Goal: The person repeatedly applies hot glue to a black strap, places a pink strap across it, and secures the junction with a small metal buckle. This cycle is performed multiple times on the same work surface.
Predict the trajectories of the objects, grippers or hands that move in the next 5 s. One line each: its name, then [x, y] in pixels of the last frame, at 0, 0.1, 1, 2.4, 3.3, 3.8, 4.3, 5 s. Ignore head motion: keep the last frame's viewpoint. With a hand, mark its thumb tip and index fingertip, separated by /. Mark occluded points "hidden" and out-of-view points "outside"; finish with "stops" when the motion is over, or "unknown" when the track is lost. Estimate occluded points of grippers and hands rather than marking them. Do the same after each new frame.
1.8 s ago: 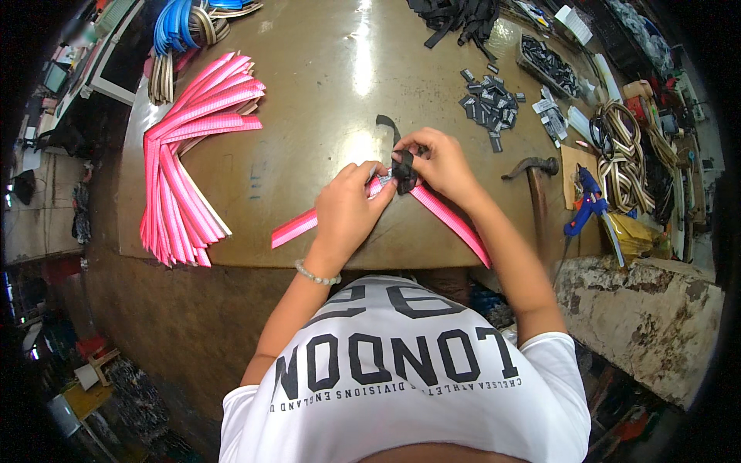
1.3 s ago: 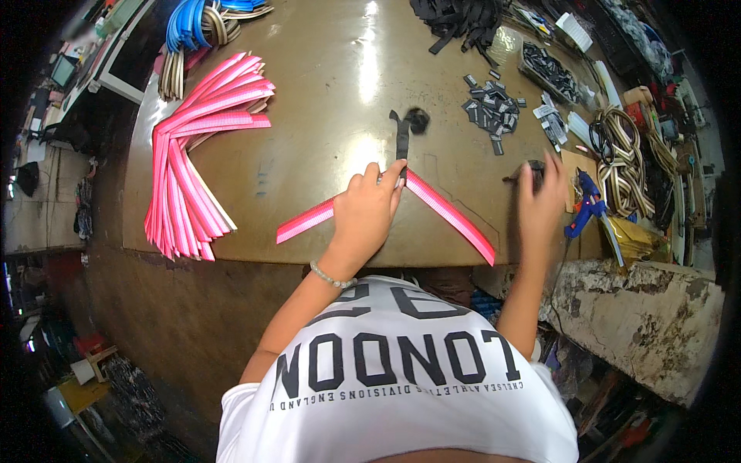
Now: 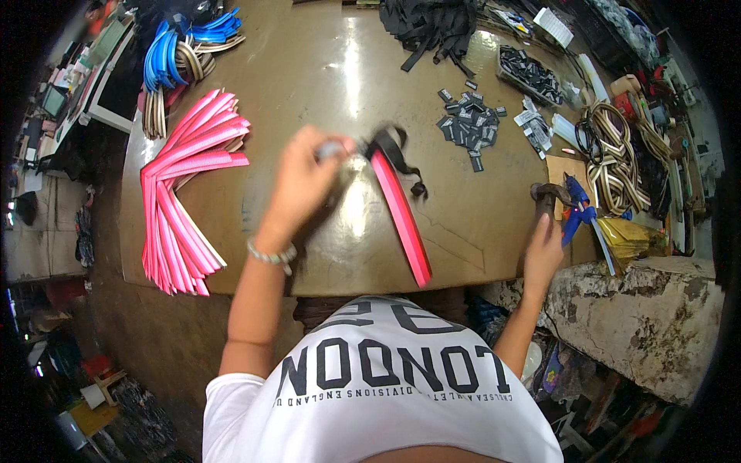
pink V-shaped strap: [376, 156] [352, 93] [238, 99] stops
black ribbon strap: [391, 145] [360, 91] [282, 33] stops
claw hammer: [544, 214] [546, 212] [523, 208] stops
blue hot glue gun: [579, 208] [579, 208] [579, 208] [579, 208] [585, 189] [430, 199] [415, 175] [569, 189]
black ribbon strap: hidden hidden [411, 58] [373, 169] [367, 190] [367, 186] [367, 188] [363, 191]
small white printed label: [330, 149] [295, 86] hidden [354, 278] [338, 250] [339, 253] [342, 253] [175, 201]
left hand: [346, 151]/[343, 146] [316, 89]/[313, 88] [405, 78]/[388, 73] [369, 272]/[358, 273] [372, 269]/[370, 240] [372, 271]/[370, 239] [372, 271]/[370, 239] [150, 169]/[140, 170]
right hand: [544, 216]/[547, 216] [546, 217]/[547, 217] [448, 205]/[452, 192] [370, 82]/[376, 79] [566, 191]/[587, 186] [422, 214]/[439, 186] [412, 192]/[425, 164] [570, 212]/[570, 239]

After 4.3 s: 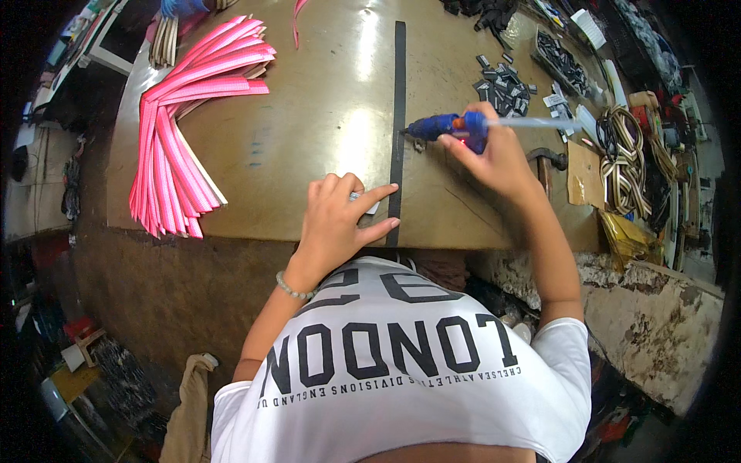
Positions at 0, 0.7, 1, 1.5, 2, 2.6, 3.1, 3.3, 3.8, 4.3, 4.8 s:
blue hot glue gun: [454, 127] [584, 177] [574, 174] [574, 174] [574, 174] [574, 174] [574, 174] [574, 174] [602, 190] [476, 139] [456, 153]
pink V-shaped strap: hidden [156, 98] [144, 87] [413, 98] [402, 128] [401, 145] stops
small white printed label: [360, 200] [177, 127] [126, 110] [356, 104] [364, 261] [366, 259] [378, 235] [375, 175] [370, 178] [374, 177] [376, 176]
left hand: [391, 223]/[394, 188] [151, 97]/[139, 99] [142, 89]/[133, 93] [402, 110]/[389, 98] [387, 254]/[390, 235] [387, 252]/[392, 233] [398, 231]/[393, 212] [386, 164]/[390, 150] stops
right hand: [446, 144]/[462, 120] [582, 200]/[577, 227] [554, 212]/[552, 236] [419, 135]/[427, 99] [417, 138]/[415, 124] [414, 152]/[412, 139] [410, 159]/[403, 141] [424, 177]/[422, 148] [582, 187]/[590, 189] [465, 155]/[488, 127] [445, 172]/[469, 137]

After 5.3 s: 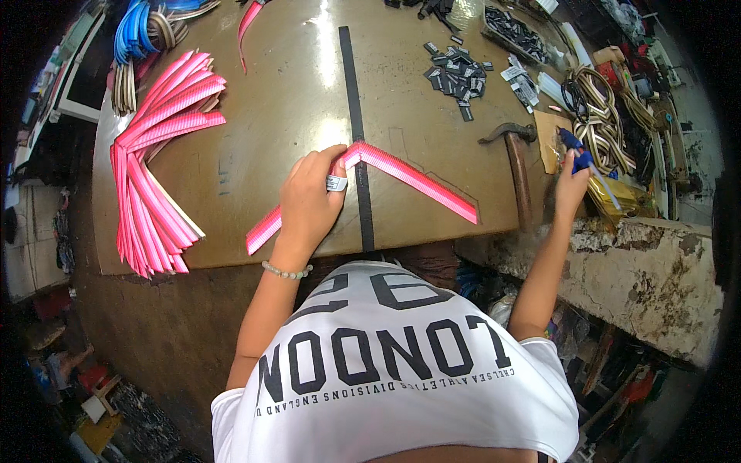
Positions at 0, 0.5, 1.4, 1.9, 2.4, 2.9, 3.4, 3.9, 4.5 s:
black ribbon strap: [358, 133] [358, 133] [358, 133] [361, 138] [363, 146] [366, 133] [365, 127] [363, 118] [366, 120]
pink V-shaped strap: [359, 150] [359, 152] [359, 151] [364, 157] [367, 159] [371, 164] [370, 166] [362, 168] [369, 162]
small black label: [467, 112] [465, 110] [345, 152] [354, 155] hidden hidden hidden hidden [359, 160]
small white printed label: [337, 183] [335, 186] [330, 163] [333, 163] [341, 176] [342, 177] [348, 173] [344, 182] [333, 195]
left hand: [343, 164]/[342, 150] [342, 164]/[342, 153] [347, 153]/[333, 147] [357, 161]/[337, 150] [353, 174]/[352, 160] [347, 179]/[351, 162] [364, 169]/[355, 152] [350, 179]/[351, 157] [339, 182]/[337, 169]
right hand: [572, 147]/[579, 157] [462, 115]/[473, 120] [382, 170]/[387, 150] [381, 186]/[383, 173] [373, 251]/[362, 228] [371, 146]/[370, 143] [368, 142]/[371, 142] [388, 195]/[372, 171] [511, 155]/[520, 157]

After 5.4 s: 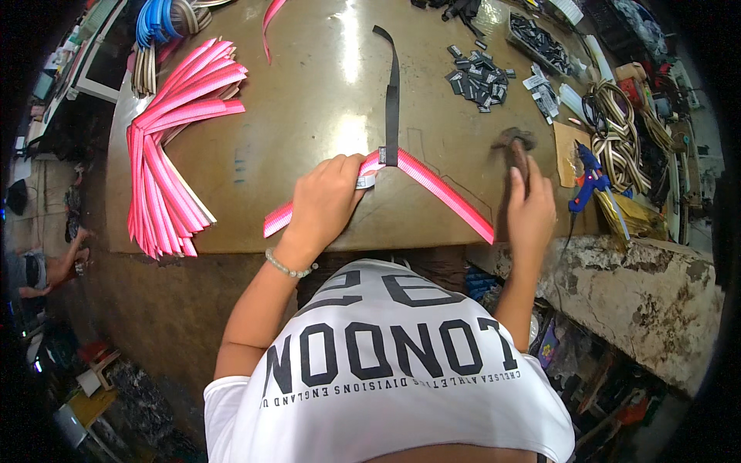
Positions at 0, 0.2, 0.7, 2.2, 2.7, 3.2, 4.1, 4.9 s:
claw hammer: [521, 168] [541, 167] stops
blue hot glue gun: [591, 177] [591, 177] [591, 177] [591, 177] [591, 177] [591, 177] [463, 157] [516, 154]
black ribbon strap: [391, 116] [393, 110] [391, 121] [363, 125] [385, 167] [389, 193] [385, 183] [385, 183]
pink V-shaped strap: [391, 156] [398, 150] [378, 162] [380, 169] [387, 168] [388, 169] [386, 160] [385, 160]
small white printed label: [366, 181] [370, 184] [310, 161] [357, 178] [362, 179] [373, 181] [356, 181] [355, 183]
left hand: [370, 179]/[363, 162] [370, 174]/[362, 166] [345, 155]/[346, 140] [372, 168]/[345, 124] [372, 173]/[374, 148] [371, 181]/[383, 157] [361, 182]/[363, 171] [359, 182]/[360, 160]
right hand: [516, 173]/[528, 162] [497, 161]/[500, 143] [376, 165]/[386, 180] [388, 161]/[387, 135] [403, 202]/[387, 180] [411, 230]/[395, 232] [463, 171]/[484, 143] [518, 172]/[521, 166]

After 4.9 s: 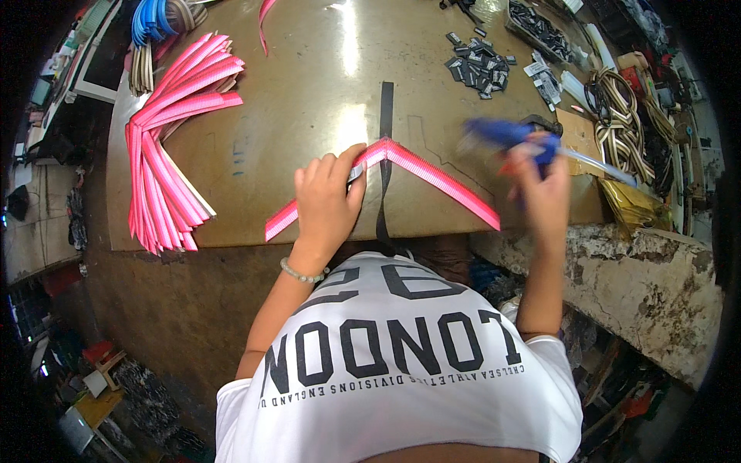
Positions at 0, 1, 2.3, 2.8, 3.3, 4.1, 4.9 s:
claw hammer: [541, 130] [541, 130] [541, 130] [541, 130] [541, 130] [541, 130] [512, 172]
blue hot glue gun: [519, 140] [593, 170] stops
black ribbon strap: [386, 171] [386, 171] [386, 171] [386, 171] [386, 171] [391, 142] [389, 118]
small white printed label: [355, 172] [387, 166] [389, 184] [389, 152] [388, 151] [398, 162] [398, 162]
left hand: [360, 171]/[360, 149] [380, 182]/[384, 174] [380, 186]/[377, 187] [383, 149]/[365, 152] [374, 173]/[369, 160] [380, 157]/[368, 149] [347, 154]/[353, 134]
right hand: [521, 158]/[524, 153] [406, 170]/[414, 160] [398, 185]/[393, 180] [392, 153]/[407, 160] [393, 154]/[405, 162] [394, 123]/[382, 111] [479, 175]/[486, 180]

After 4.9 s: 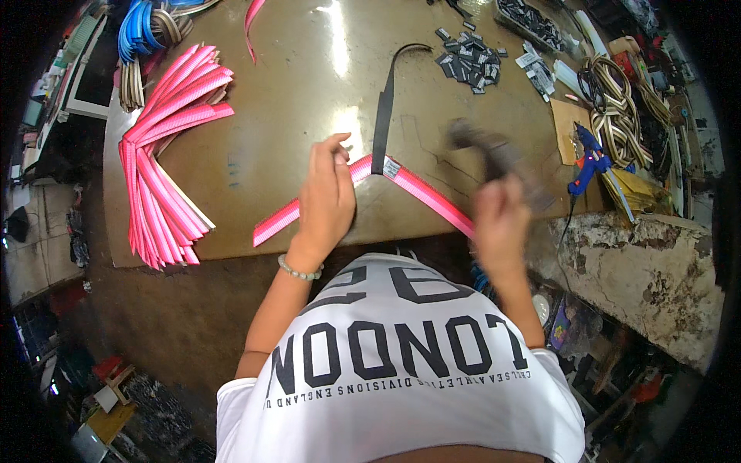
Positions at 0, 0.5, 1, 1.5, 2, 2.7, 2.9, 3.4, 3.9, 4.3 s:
claw hammer: [509, 168] [425, 158] [533, 155] [532, 155] [532, 155] [532, 151] [533, 151] [537, 142] stops
black ribbon strap: [383, 119] [383, 119] [396, 122] [371, 113] [372, 60] outside stops
pink V-shaped strap: [379, 164] [378, 162] [373, 167] [377, 158] [376, 79] [236, 8] stops
small white printed label: [391, 168] [391, 168] [385, 173] [384, 163] [380, 83] hidden hidden hidden hidden hidden
black ribbon strap: hidden hidden hidden hidden hidden hidden outside [377, 35] [368, 131] [368, 132]
left hand: [342, 158]/[346, 138] [366, 160]/[346, 147] [364, 173]/[353, 163] [359, 175]/[341, 157] [346, 80]/[342, 79] outside outside [367, 39]/[357, 52] [380, 228]/[374, 232] [378, 219]/[378, 170]
right hand: [477, 172]/[483, 175] [420, 164]/[435, 173] [529, 151]/[542, 162] [528, 150]/[542, 161] [528, 150]/[542, 159] [525, 158]/[540, 163] [524, 158]/[539, 161] [429, 127]/[409, 120] [359, 31]/[359, 29] [371, 40]/[379, 23]

